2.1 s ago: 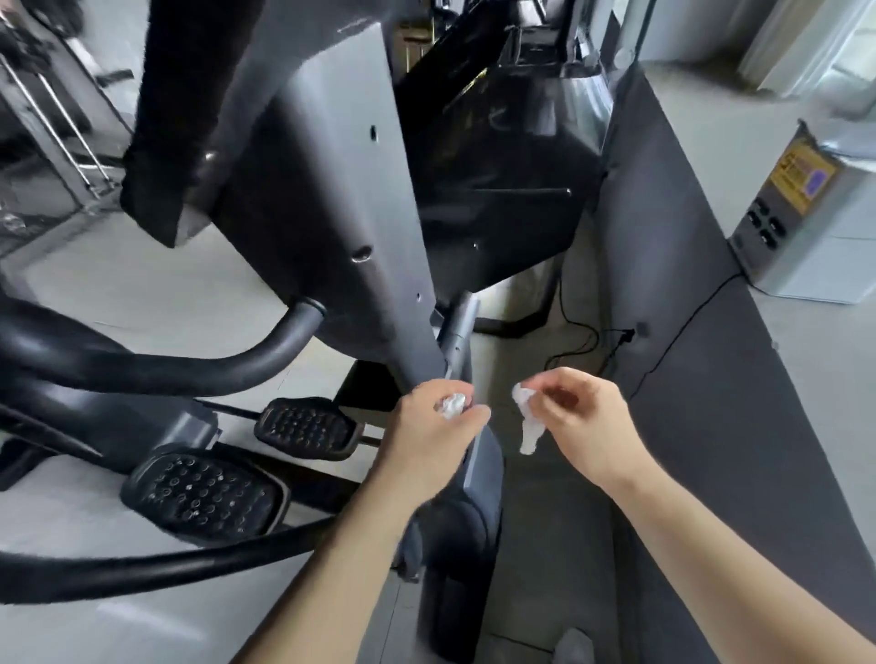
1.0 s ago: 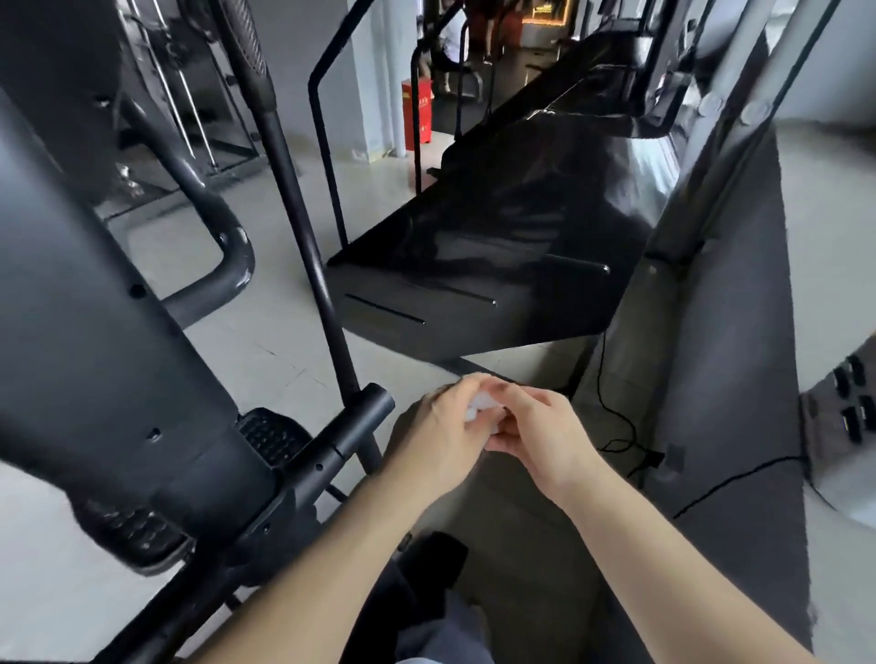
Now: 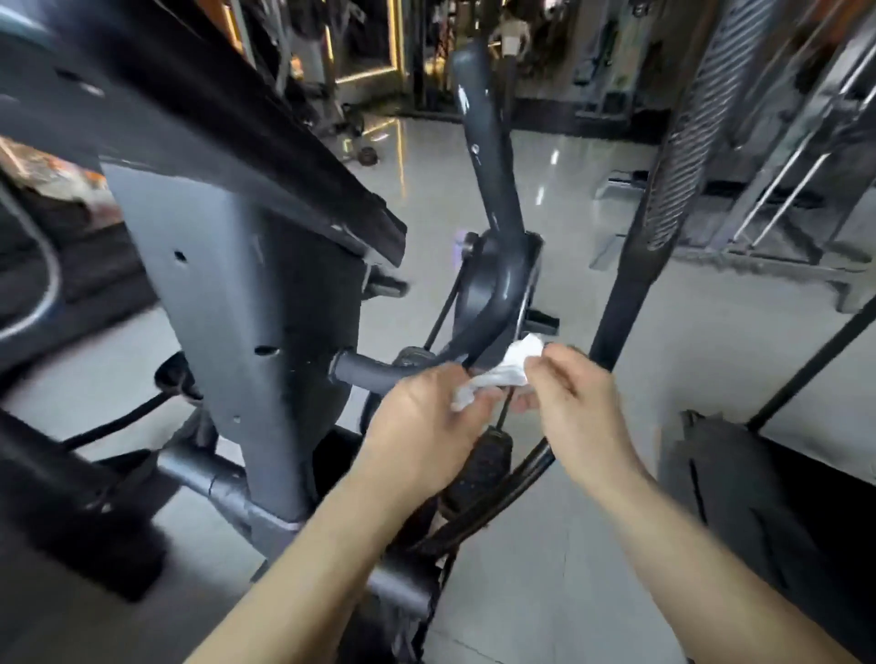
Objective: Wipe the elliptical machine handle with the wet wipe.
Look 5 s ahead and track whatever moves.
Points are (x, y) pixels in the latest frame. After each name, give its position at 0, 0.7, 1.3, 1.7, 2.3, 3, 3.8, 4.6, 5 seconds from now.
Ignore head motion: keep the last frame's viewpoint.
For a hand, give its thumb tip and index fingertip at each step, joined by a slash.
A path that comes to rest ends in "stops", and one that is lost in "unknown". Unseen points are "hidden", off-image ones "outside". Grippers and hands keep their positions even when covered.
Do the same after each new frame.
white wet wipe: (465, 394) (350, 394) (345, 405) (351, 405) (346, 407) (342, 404) (344, 409) (383, 394) (381, 391)
small crumpled white tissue: (519, 359) (382, 355) (395, 360) (412, 359) (379, 379) (397, 395) (415, 391) (455, 362) (457, 358)
left hand: (488, 385)/(473, 409) (351, 388)/(340, 341) (353, 396)/(345, 346) (360, 398)/(352, 348) (356, 398)/(350, 352) (355, 392)/(353, 353) (359, 396)/(354, 355) (404, 377)/(393, 360) (405, 376)/(396, 363)
right hand: (533, 363)/(531, 393) (385, 354)/(372, 346) (407, 346)/(388, 363) (418, 342)/(401, 361) (377, 378)/(378, 382) (416, 390)/(412, 395) (431, 383)/(423, 392) (454, 368)/(451, 356) (458, 361)/(456, 362)

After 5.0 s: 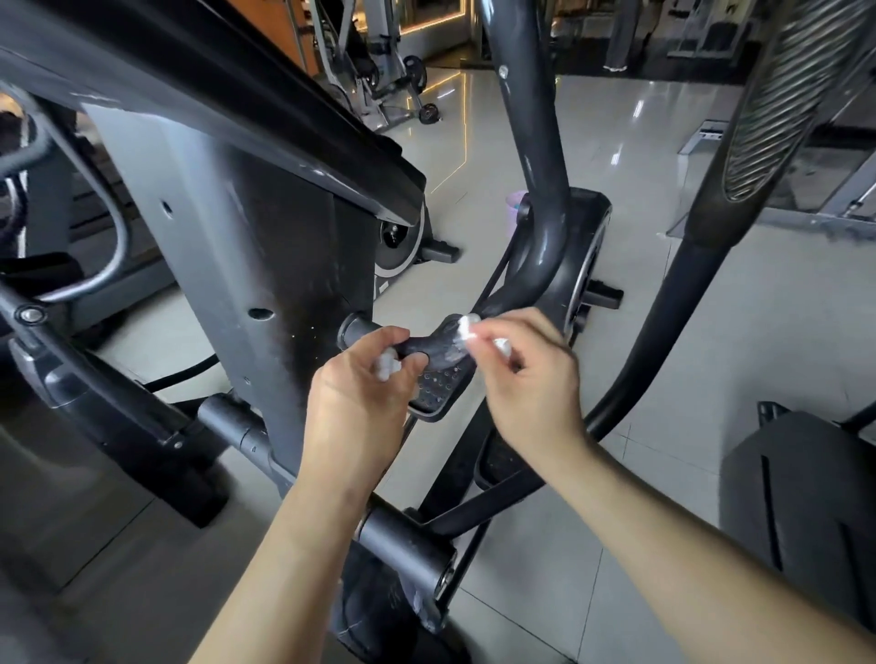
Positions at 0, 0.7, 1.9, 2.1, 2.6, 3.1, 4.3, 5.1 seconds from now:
white wet wipe: (387, 364) (384, 365) (392, 362) (402, 357) (413, 348) (470, 318) (436, 335) (420, 343)
small crumpled white tissue: (475, 333) (502, 332) (514, 277) (462, 318) (490, 316) (562, 242) (538, 263) (542, 280)
left hand: (415, 350)/(407, 334) (417, 352)/(408, 339) (416, 350)/(414, 336) (423, 347)/(420, 336) (431, 338)/(431, 333) (487, 312)/(487, 320) (448, 334)/(449, 342) (433, 343)/(442, 341)
right hand: (476, 337)/(474, 337) (498, 343)/(500, 341) (529, 274)/(507, 268) (488, 319)/(461, 313) (496, 327)/(489, 322) (565, 248)/(556, 249) (547, 263)/(561, 249) (552, 291)/(544, 281)

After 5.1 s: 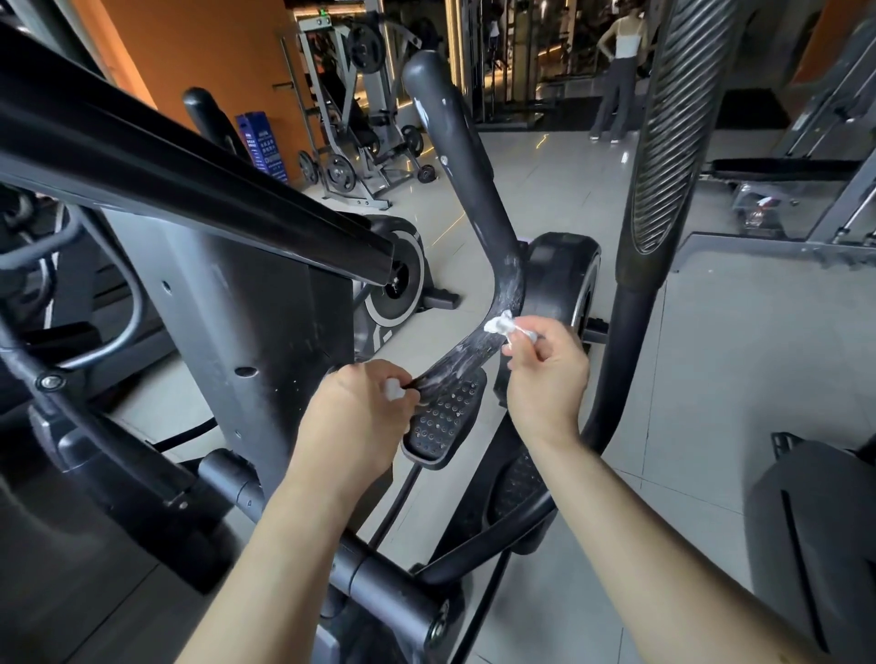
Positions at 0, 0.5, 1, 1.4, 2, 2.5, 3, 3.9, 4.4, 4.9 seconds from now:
white wet wipe: (393, 390) (386, 393) (354, 409) (351, 424) (371, 412) (442, 317) (404, 186) (413, 163) (421, 183) (422, 199)
small crumpled white tissue: (505, 326) (490, 364) (455, 395) (375, 381) (448, 353) (478, 283) (421, 154) (431, 138) (438, 160) (444, 172)
left hand: (404, 389)/(413, 388) (405, 390)/(409, 385) (372, 401)/(379, 391) (360, 419)/(356, 388) (379, 401)/(377, 381) (479, 297)/(477, 283) (421, 174)/(425, 214) (423, 123)/(448, 156) (431, 153)/(449, 183) (440, 172)/(455, 193)
right hand: (515, 336)/(506, 327) (500, 361)/(502, 348) (463, 394)/(468, 378) (378, 373)/(370, 372) (454, 340)/(437, 347) (489, 285)/(484, 272) (514, 188)/(496, 154) (488, 184)/(473, 146) (494, 187)/(480, 157) (502, 199)/(488, 175)

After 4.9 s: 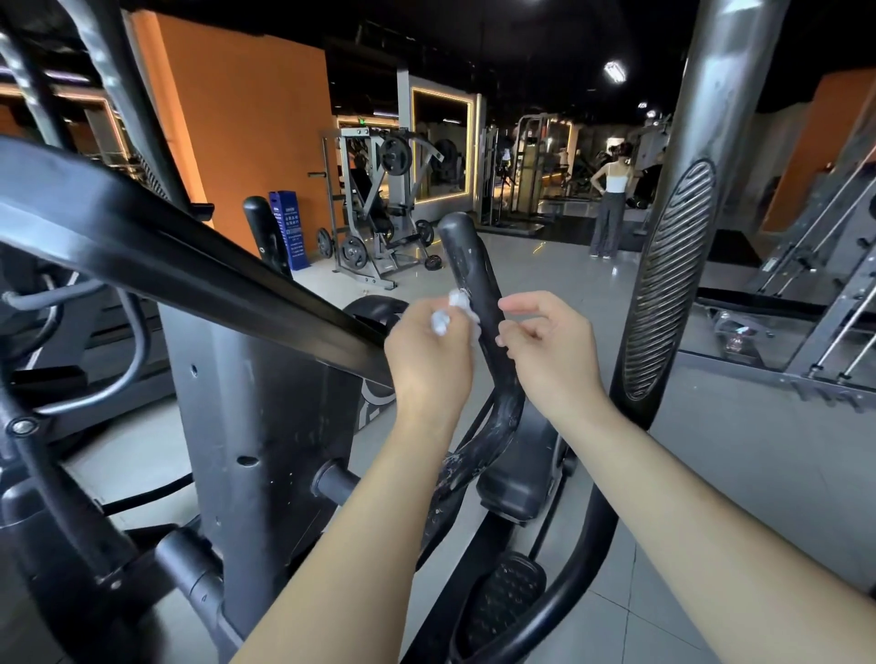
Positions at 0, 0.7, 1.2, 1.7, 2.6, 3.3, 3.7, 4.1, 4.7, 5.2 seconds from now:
white wet wipe: (439, 322) (484, 394) (466, 327) (443, 304) (461, 361) (466, 384) (444, 489) (415, 508) (448, 475) (478, 376)
small crumpled white tissue: (461, 303) (501, 385) (495, 312) (464, 258) (489, 296) (509, 377) (474, 422) (392, 433) (366, 414) (414, 375)
left hand: (458, 302)/(469, 320) (496, 383)/(502, 400) (490, 311)/(515, 320) (459, 289)/(459, 263) (476, 356)/(485, 347) (482, 378)/(491, 368) (465, 443)/(472, 444) (408, 430)/(412, 450) (371, 401)/(388, 430) (470, 353)/(467, 396)
right hand: (509, 329)/(499, 309) (524, 353)/(511, 332) (499, 315)/(493, 304) (468, 268)/(466, 268) (492, 300)/(492, 298) (504, 381)/(502, 380) (487, 437)/(490, 420) (444, 465)/(447, 453) (441, 482)/(448, 491) (456, 401)/(472, 388)

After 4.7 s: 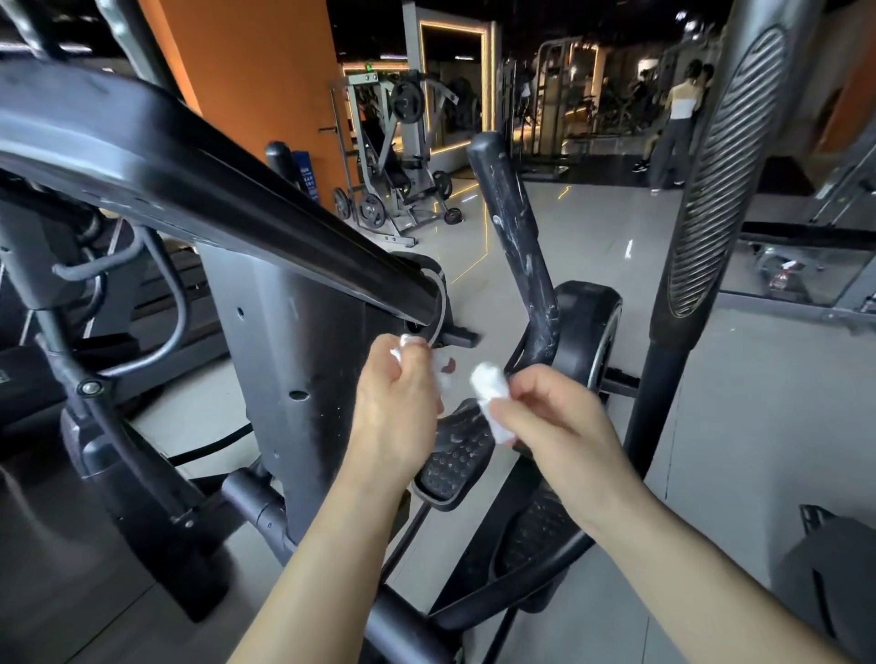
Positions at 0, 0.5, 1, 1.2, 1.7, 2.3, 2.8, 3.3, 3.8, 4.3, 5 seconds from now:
white wet wipe: (491, 397) (518, 298) (526, 255) (518, 178) (482, 137) (513, 218) (510, 223) (508, 203) (521, 242) (535, 277) (536, 386)
small crumpled white tissue: (408, 344) (454, 301) (456, 262) (465, 202) (446, 174) (444, 166) (449, 171) (448, 177) (468, 240) (476, 272) (476, 271)
left hand: (411, 331)/(430, 359) (510, 274)/(508, 319) (503, 248)/(491, 263) (499, 188)/(507, 197) (459, 149)/(476, 123) (464, 138)/(472, 122) (469, 146)/(474, 125) (469, 150)/(476, 126) (494, 221)/(490, 212) (504, 253)/(506, 261) (505, 253)/(504, 262)
right hand: (485, 403)/(493, 412) (497, 325)/(513, 311) (558, 247)/(566, 246) (525, 178)/(530, 164) (495, 157)/(484, 136) (542, 233)/(531, 236) (515, 220)/(511, 225) (506, 203)/(507, 206) (516, 231)/(517, 229) (535, 275)/(534, 282) (534, 384)/(532, 379)

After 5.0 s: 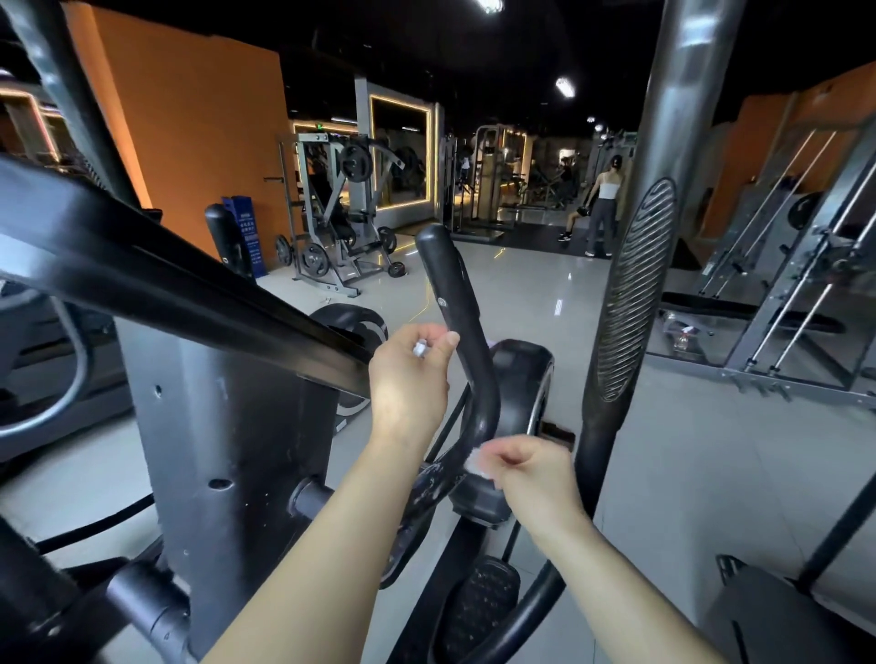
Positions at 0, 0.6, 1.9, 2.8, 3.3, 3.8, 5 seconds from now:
white wet wipe: (478, 463) (462, 348) (425, 251) (452, 350) (457, 356) (467, 379) (455, 419)
small crumpled white tissue: (420, 348) (415, 363) (405, 285) (430, 344) (441, 372) hidden hidden
left hand: (449, 331)/(448, 340) (452, 344)/(458, 352) (412, 257)/(432, 263) (445, 362)/(454, 377) (444, 370)/(454, 385) (457, 393)/(465, 409) (440, 453)/(429, 463)
right hand: (476, 461)/(474, 456) (472, 334)/(454, 335) (479, 305)/(468, 288) (480, 327)/(469, 312) (487, 343)/(473, 326) (491, 362)/(476, 345) (459, 418)/(460, 427)

